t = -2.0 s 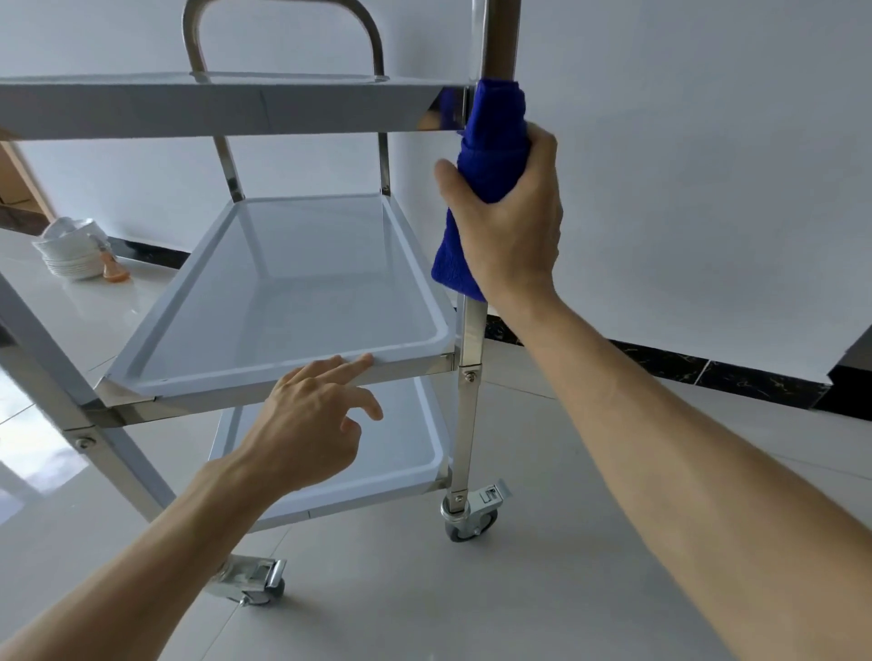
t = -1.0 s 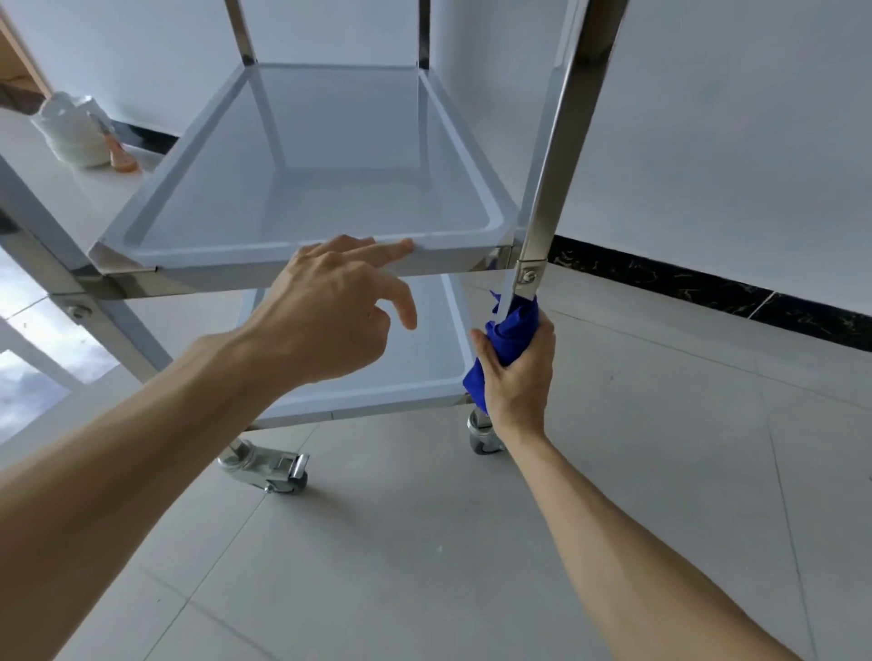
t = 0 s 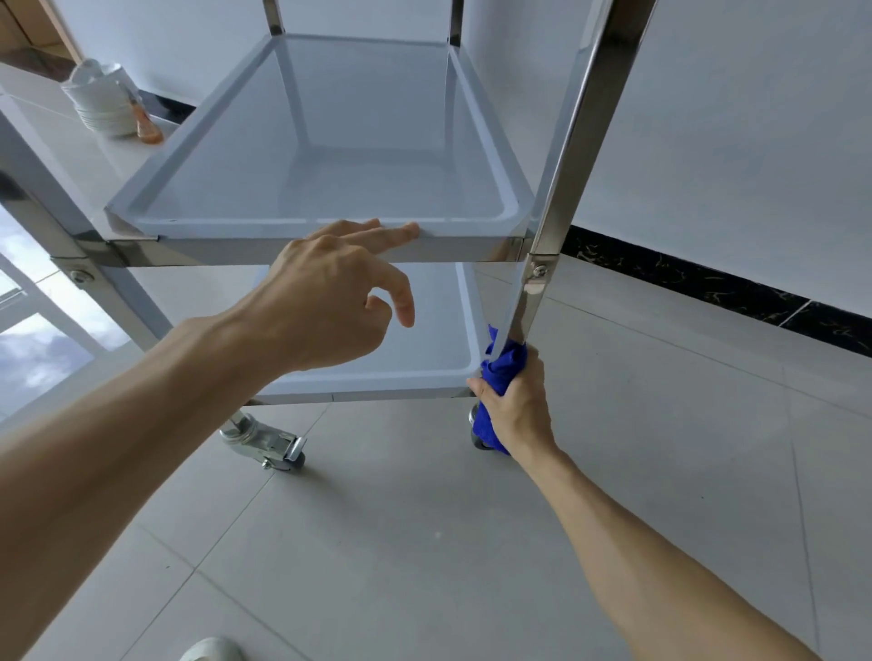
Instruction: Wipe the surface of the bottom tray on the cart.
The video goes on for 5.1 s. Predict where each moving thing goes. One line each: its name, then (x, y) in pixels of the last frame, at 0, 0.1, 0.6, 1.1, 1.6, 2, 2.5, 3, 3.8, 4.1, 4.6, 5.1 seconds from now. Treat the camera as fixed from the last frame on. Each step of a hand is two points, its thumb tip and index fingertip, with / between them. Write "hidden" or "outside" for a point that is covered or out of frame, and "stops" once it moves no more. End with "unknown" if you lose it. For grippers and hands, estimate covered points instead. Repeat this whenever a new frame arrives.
blue towel: (496, 386) (495, 392) (561, 348) (517, 280) (408, 251) (321, 274) (295, 286) (354, 295) (510, 302) (549, 293) (575, 264) (570, 272)
three-tier steel cart: (347, 143) (347, 143) (312, 131) (236, 145) (236, 170) (172, 189) (171, 198) (264, 183) (471, 168) (544, 165) (606, 145) (595, 132)
left hand: (377, 291)/(420, 317) (363, 289)/(406, 312) outside/(500, 12) (407, 4)/(429, 82) outside unknown
right hand: (470, 377)/(494, 354) (469, 388)/(492, 361) (530, 317)/(548, 296) (491, 234)/(509, 227) (379, 175)/(402, 194) (276, 170)/(316, 232) (249, 218)/(287, 243) (327, 227)/(347, 249) (508, 227)/(512, 252) (560, 220)/(551, 246) (598, 193)/(596, 225) (615, 170)/(592, 237)

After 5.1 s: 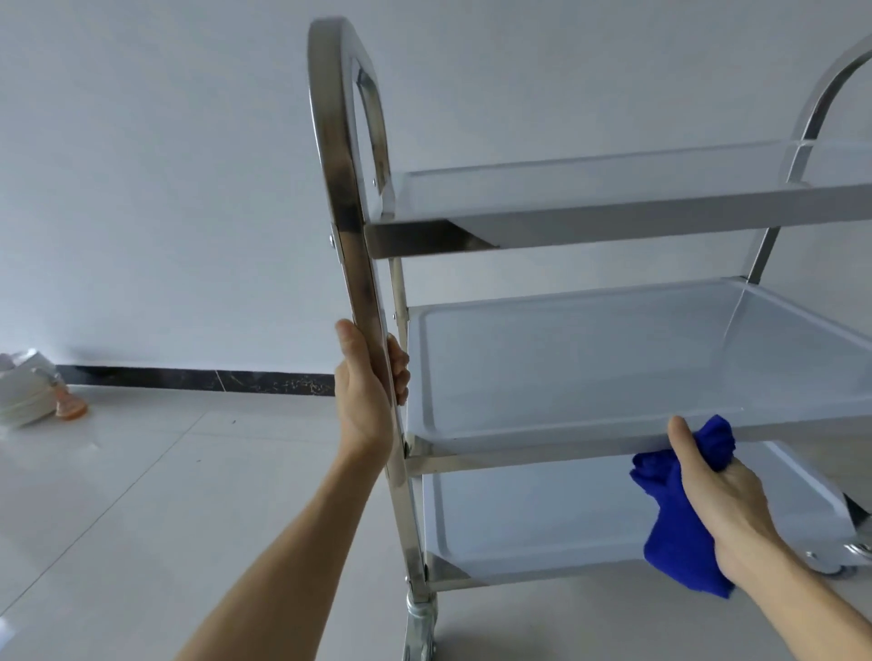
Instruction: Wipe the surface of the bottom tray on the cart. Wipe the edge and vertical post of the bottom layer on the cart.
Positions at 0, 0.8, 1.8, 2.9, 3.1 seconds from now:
blue towel: (681, 511) (420, 256) (542, 225) (574, 220) (688, 215)
three-tier steel cart: (613, 365) (614, 353) (620, 358) (572, 345) (567, 345)
left hand: (343, 319)/(403, 358) (335, 225)/(378, 252) (303, 233)/(326, 272) (442, 177)/(463, 194) (446, 176)/(466, 189)
right hand: (679, 416)/(670, 464) (345, 156)/(365, 185) (517, 220)/(530, 175) (543, 209)/(561, 178) (661, 197)/(687, 163)

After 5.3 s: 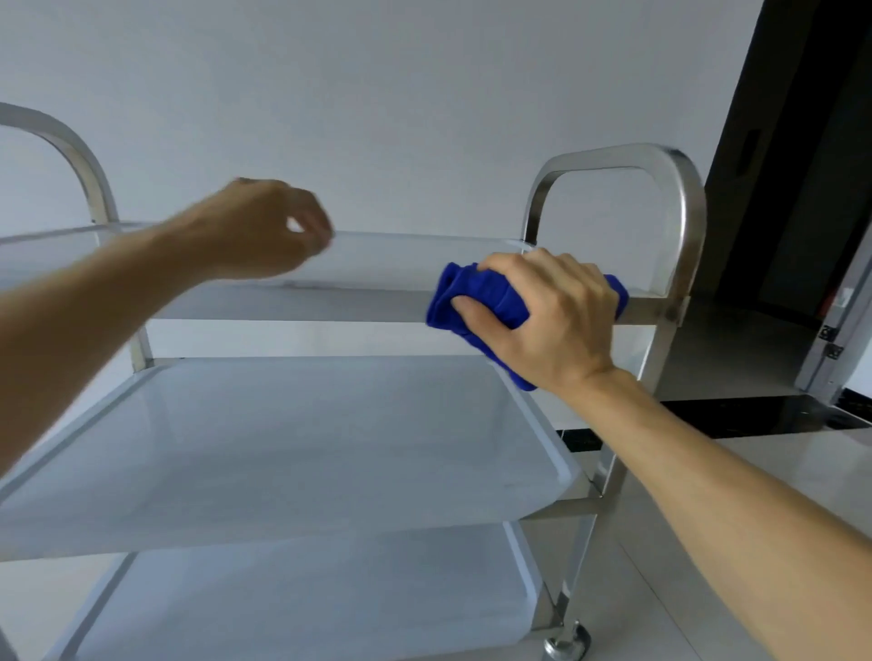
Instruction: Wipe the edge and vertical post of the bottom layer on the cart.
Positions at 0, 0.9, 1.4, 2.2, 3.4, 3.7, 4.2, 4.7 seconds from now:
blue towel: (493, 305) (470, 307) (603, 245) (605, 319) (543, 500) (543, 497) (544, 496) (536, 514)
three-tier steel cart: (313, 436) (297, 419) (308, 418) (317, 425) (330, 458) (308, 447) (330, 460) (359, 456)
left hand: (319, 229)/(326, 239) (349, 254)/(374, 269) (347, 255)/(374, 269) (381, 239)/(375, 267) (477, 309)/(457, 279) (451, 367)/(481, 337) (443, 500)/(441, 476) (446, 488)/(443, 468)
right hand: (462, 289)/(488, 269) (441, 301)/(462, 272) (586, 226)/(642, 179) (602, 277)/(629, 260) (531, 463)/(555, 453) (530, 459)/(550, 446) (535, 468)/(547, 451) (523, 496)/(551, 474)

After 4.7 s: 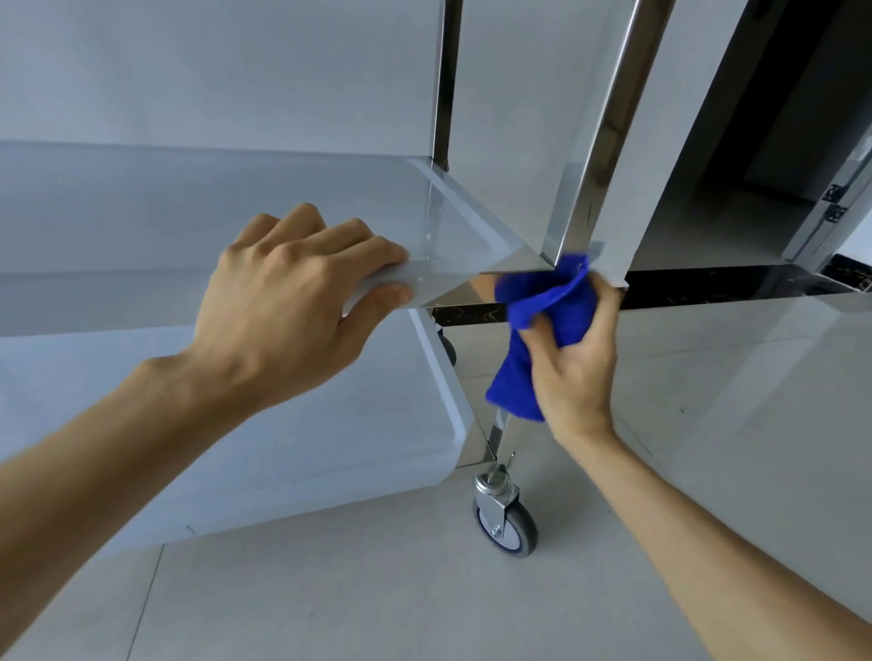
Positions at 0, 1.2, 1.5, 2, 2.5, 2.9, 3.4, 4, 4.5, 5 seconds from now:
blue towel: (542, 333) (602, 280) (535, 268) (593, 260) (256, 259) (496, 255) (155, 296) (211, 299) (262, 302) (231, 285)
three-tier steel cart: (232, 225) (223, 204) (187, 185) (231, 200) (220, 195) (186, 205) (198, 191) (194, 187) (228, 191) (225, 187)
left hand: (398, 274)/(393, 252) (431, 252)/(416, 250) (353, 224)/(379, 199) (36, 219)/(48, 201) outside/(57, 228) outside/(73, 229) outside/(70, 198) (144, 246)/(133, 218) (141, 269)/(229, 240) (217, 307)/(200, 219)
right hand: (524, 308)/(569, 272) (549, 278)/(613, 209) (508, 309)/(503, 225) (579, 282)/(570, 225) (253, 282)/(216, 239) (485, 269)/(474, 221) (156, 339)/(87, 232) (221, 333)/(217, 190) (290, 197)/(323, 228) (341, 204)/(356, 228)

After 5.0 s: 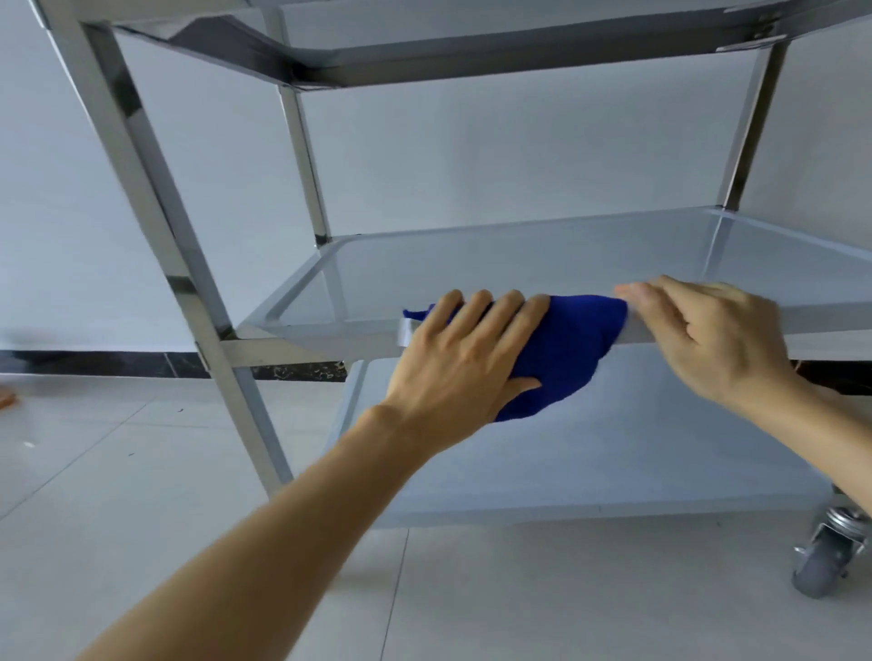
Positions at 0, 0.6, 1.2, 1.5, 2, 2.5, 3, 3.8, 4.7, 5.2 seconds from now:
blue towel: (545, 349) (411, 349) (321, 361) (376, 474) (385, 505) (351, 510) (343, 498) (350, 507) (601, 512) (542, 510)
three-tier steel cart: (545, 273) (566, 273) (570, 280) (569, 297) (533, 314) (533, 314) (418, 347) (439, 343) (507, 300) (536, 317)
left hand: (534, 365)/(526, 297) (428, 362)/(405, 302) (322, 368)/(318, 319) (377, 453)/(387, 427) (383, 483)/(387, 418) (240, 465)/(223, 488) (280, 447)/(252, 437) (279, 450)/(257, 440) (421, 507)/(423, 511) (493, 522)/(487, 505)
right hand: (647, 285)/(635, 301) (655, 278)/(646, 306) (661, 282)/(654, 308) (678, 296)/(678, 327) (522, 449)/(510, 455) (330, 528)/(345, 463) (295, 551)/(311, 476) (330, 550)/(325, 483) (592, 539)/(592, 484) (525, 550)/(528, 483)

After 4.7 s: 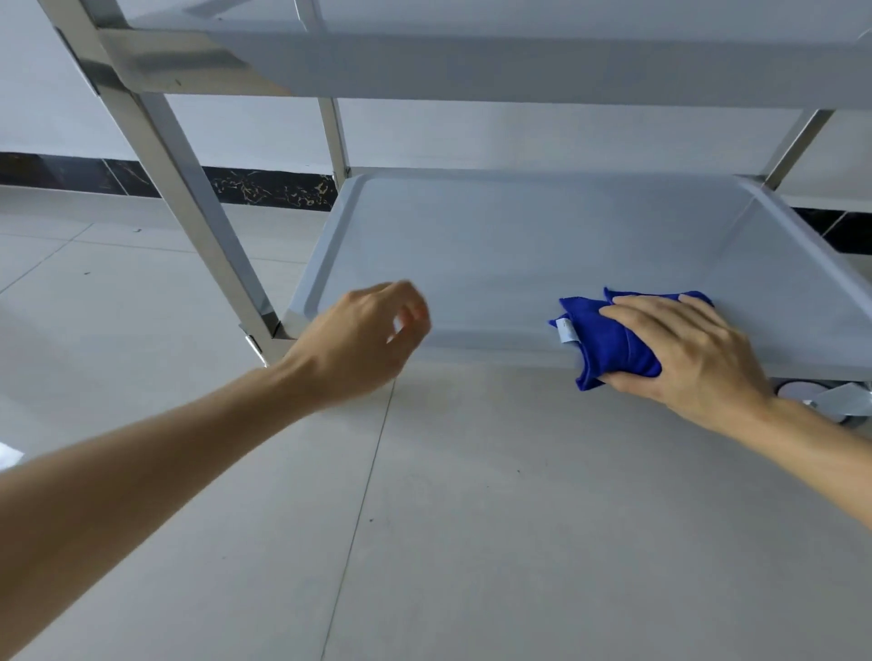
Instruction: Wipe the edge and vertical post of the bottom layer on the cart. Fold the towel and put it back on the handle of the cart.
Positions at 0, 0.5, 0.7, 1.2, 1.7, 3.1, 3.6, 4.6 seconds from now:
blue towel: (620, 335) (554, 332) (532, 334) (697, 345) (650, 350) outside hidden hidden
three-tier steel cart: (545, 75) (587, 90) (592, 89) (552, 84) (533, 87) outside outside outside
left hand: (423, 314)/(425, 320) (500, 340)/(492, 327) (474, 341)/(478, 325) (431, 342)/(442, 308) (376, 350)/(392, 316) outside unknown
right hand: (605, 361)/(614, 308) (530, 370)/(542, 305) (526, 369)/(521, 309) (666, 380)/(689, 318) (640, 391)/(640, 322) outside unknown

